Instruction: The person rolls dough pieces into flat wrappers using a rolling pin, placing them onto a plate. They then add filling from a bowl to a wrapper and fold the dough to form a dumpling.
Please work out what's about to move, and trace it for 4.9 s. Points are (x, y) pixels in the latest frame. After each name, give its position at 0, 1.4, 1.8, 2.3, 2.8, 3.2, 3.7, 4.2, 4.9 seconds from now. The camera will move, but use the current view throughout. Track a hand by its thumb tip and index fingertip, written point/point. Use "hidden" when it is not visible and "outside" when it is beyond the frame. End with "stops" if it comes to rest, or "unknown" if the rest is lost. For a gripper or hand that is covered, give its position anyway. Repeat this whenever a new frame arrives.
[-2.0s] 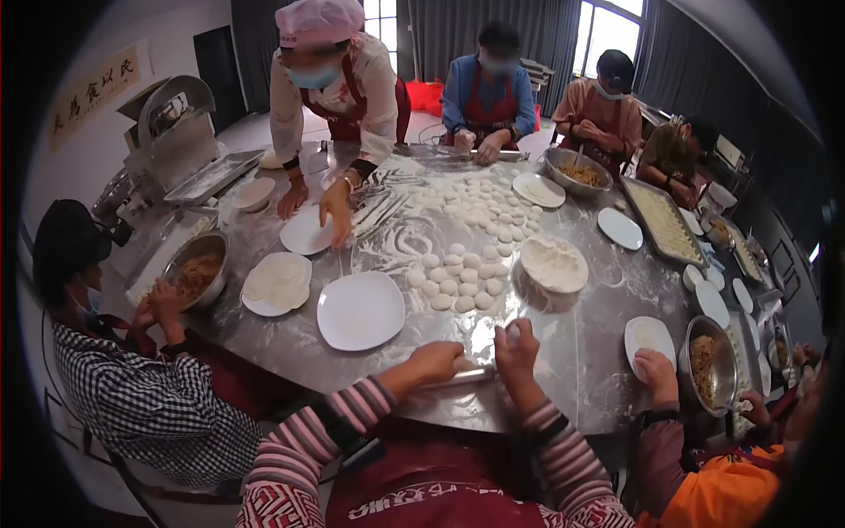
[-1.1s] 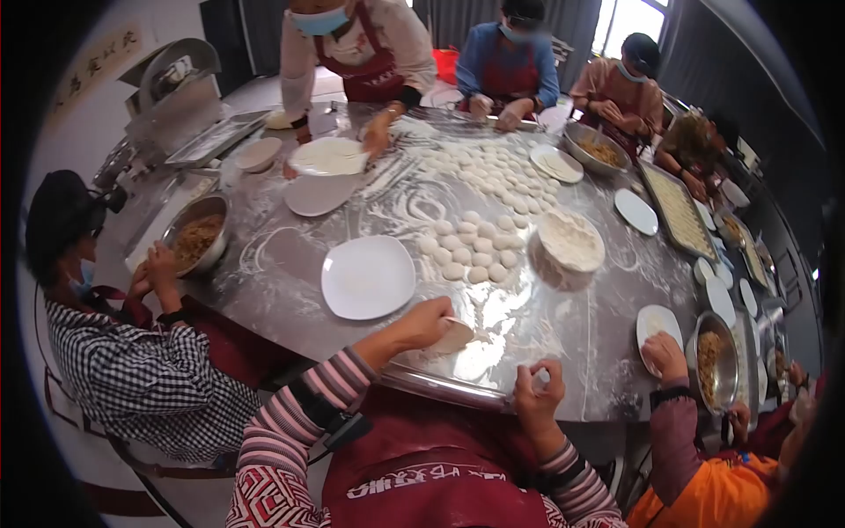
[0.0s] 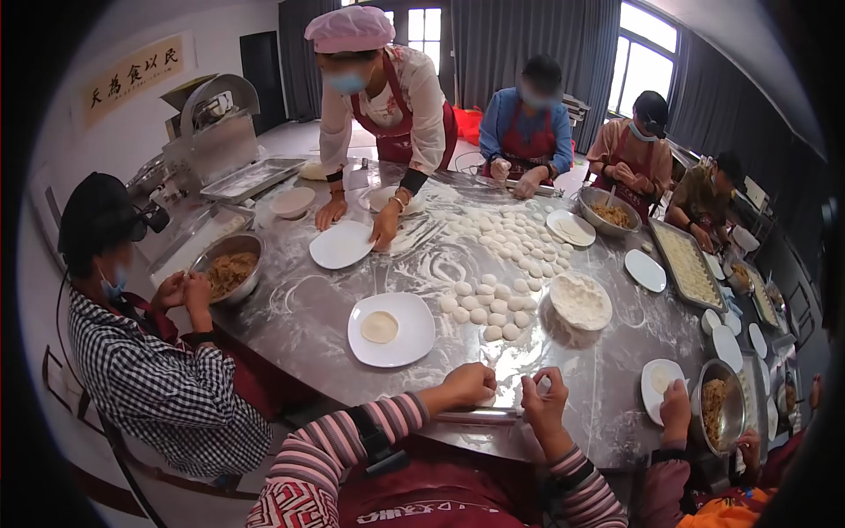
metal rolling pin with handle: (475, 416) (471, 427) (469, 424) (469, 422) (476, 418) (470, 426) (470, 424) (475, 417) (476, 395)
white dough piece: (486, 397) (481, 401) (479, 404) (481, 401) (482, 405) (478, 401) (481, 400) (485, 402) (437, 362)
right hand: (524, 380)/(534, 383) (532, 395)/(539, 398) (529, 394)/(540, 397) (527, 391)/(540, 390) (527, 384)/(539, 384) (526, 397)/(539, 397) (526, 391)/(538, 392) (526, 385)/(539, 385) (521, 355)/(532, 352)

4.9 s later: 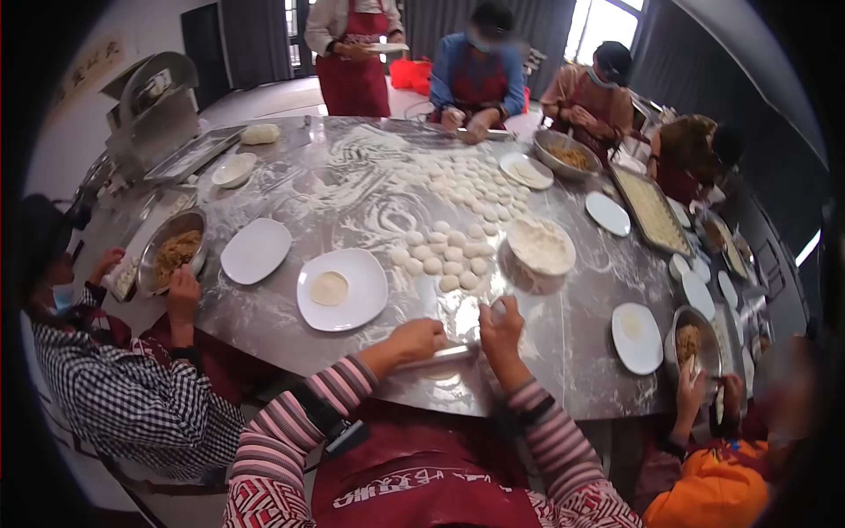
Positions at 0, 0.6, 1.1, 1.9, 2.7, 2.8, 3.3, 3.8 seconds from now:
metal rolling pin with handle: (438, 355) (427, 387) (438, 389) (449, 359) (445, 363) (436, 379) (437, 381) (449, 370)
white dough piece: (394, 322) (348, 288) stops
white dough piece: hidden hidden (454, 338) hidden hidden (451, 358) (452, 363) (454, 355)
left hand: (442, 341)/(437, 340) (395, 274)/(400, 255) (452, 339)/(453, 326) (450, 344)/(449, 342) (448, 347)/(445, 341) (445, 350)/(442, 345) (446, 357)/(440, 356) (451, 354)/(447, 351)
right hand: (482, 308)/(494, 304) (491, 363)/(504, 361) (493, 360)/(505, 360) (483, 311)/(495, 313) (486, 312)/(499, 311) (493, 339)/(506, 338) (492, 337)/(503, 338) (490, 323)/(503, 322)

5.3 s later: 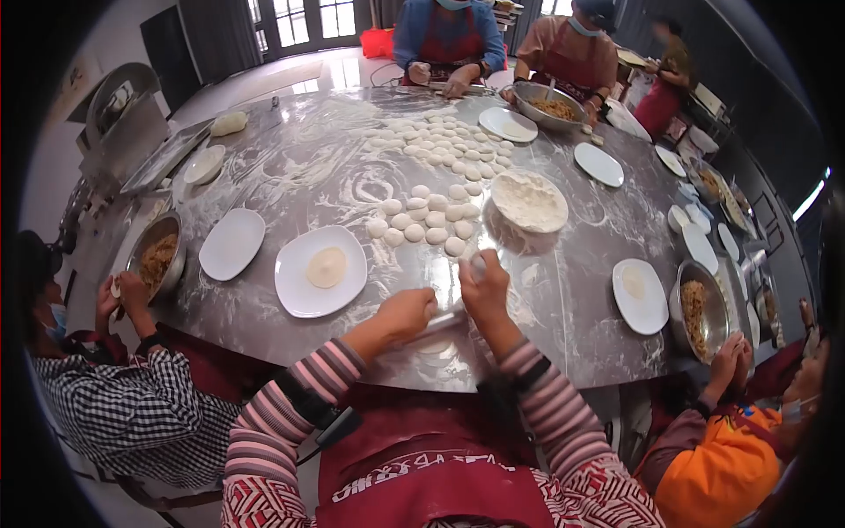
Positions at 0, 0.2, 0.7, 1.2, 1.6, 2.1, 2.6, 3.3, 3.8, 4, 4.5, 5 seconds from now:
metal rolling pin with handle: (438, 323) (425, 353) (423, 355) (414, 371) (430, 374) (421, 356) (431, 344) (425, 351) (426, 338) (422, 359) (422, 370) (422, 375)
white dough piece: hidden (434, 333) (436, 334) (302, 253) stops
left hand: (433, 310)/(429, 306) (427, 319)/(424, 314) (427, 327)/(426, 323) (362, 222)/(353, 202) (418, 302)/(426, 272) (427, 328)/(417, 316) (435, 326)/(434, 320) (424, 330)/(417, 327) (427, 318)/(425, 315) (420, 324)/(416, 323) (423, 325)/(421, 323) (426, 328)/(424, 323)
right hand: (464, 262)/(476, 260) (483, 302)/(496, 303) (482, 301)/(493, 299) (487, 338)/(500, 336) (485, 340)/(501, 338) (480, 313)/(495, 311) (473, 289)/(486, 286) (478, 296)/(492, 294) (470, 278)/(483, 275) (481, 313)/(495, 311) (485, 327)/(497, 325) (484, 334)/(499, 334)

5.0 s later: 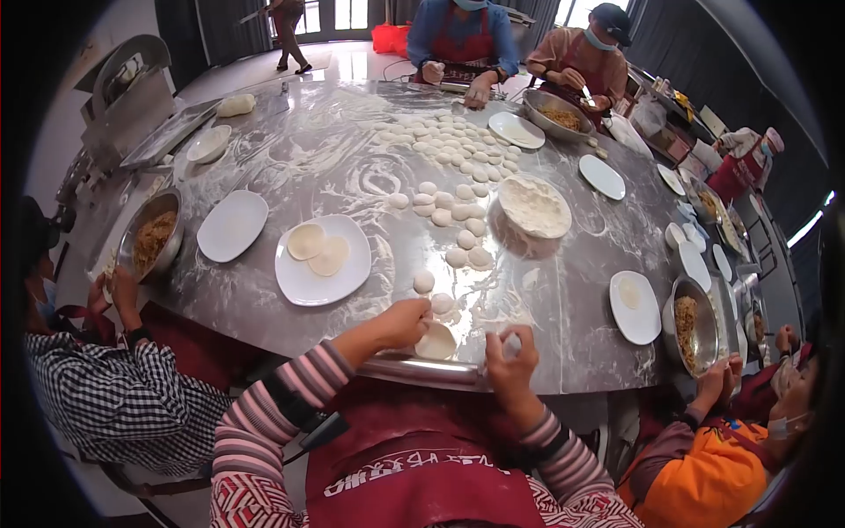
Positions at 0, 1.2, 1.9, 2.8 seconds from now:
metal rolling pin with handle: (425, 372) (432, 373) (438, 340) (435, 339)
white dough piece: (434, 342) (314, 250) stops
left hand: (430, 325)/(427, 321) (446, 311)/(444, 298) (439, 322)/(434, 319) (436, 319)/(435, 315)
right hand: (489, 334)/(504, 335) (489, 341)/(502, 340) (482, 285)/(496, 286) (481, 284)/(496, 284)

